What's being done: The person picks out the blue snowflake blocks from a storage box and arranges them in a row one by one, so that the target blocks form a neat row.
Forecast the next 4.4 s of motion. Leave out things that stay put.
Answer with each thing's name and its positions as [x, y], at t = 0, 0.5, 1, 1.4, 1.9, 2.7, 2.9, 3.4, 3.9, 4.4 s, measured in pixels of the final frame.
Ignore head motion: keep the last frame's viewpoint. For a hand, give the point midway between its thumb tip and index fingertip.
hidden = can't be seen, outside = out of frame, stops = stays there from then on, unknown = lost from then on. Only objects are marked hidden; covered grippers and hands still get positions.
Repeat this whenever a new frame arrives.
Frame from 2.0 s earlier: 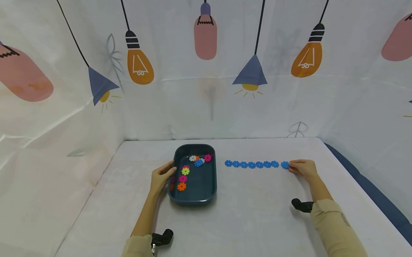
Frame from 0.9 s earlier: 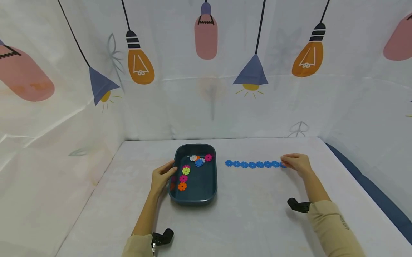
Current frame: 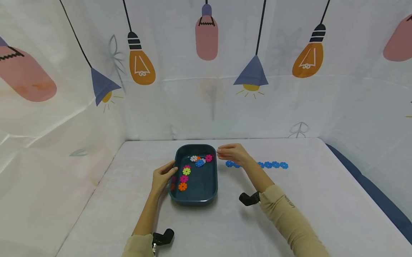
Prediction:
blue snowflake block: [199, 163] [199, 163] [199, 163] [192, 167] [192, 167] [186, 165] [184, 165] [181, 164] [188, 160] [209, 156]
right hand: [219, 150] [199, 153] [196, 156] [192, 160] [197, 165] [180, 165] [179, 164] [181, 163] [188, 159] [212, 155]

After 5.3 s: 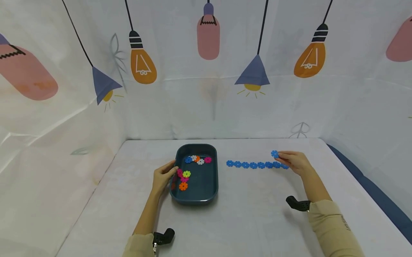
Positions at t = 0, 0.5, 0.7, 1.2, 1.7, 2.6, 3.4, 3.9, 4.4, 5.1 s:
blue snowflake block: [275, 153] [295, 163] [296, 166] [294, 166] [293, 166] hidden [293, 166] stops
right hand: [280, 153] [301, 164] [303, 166] [303, 167] [302, 166] [276, 152] [205, 149] [191, 146] [190, 155] [178, 159]

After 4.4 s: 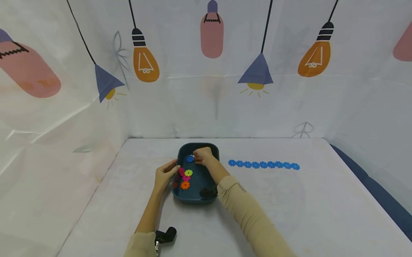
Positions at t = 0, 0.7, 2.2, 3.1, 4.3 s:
blue snowflake block: [191, 158] hidden [255, 154] [302, 163] [304, 167]
right hand: [192, 154] [180, 158] [260, 153] [309, 163] [313, 166]

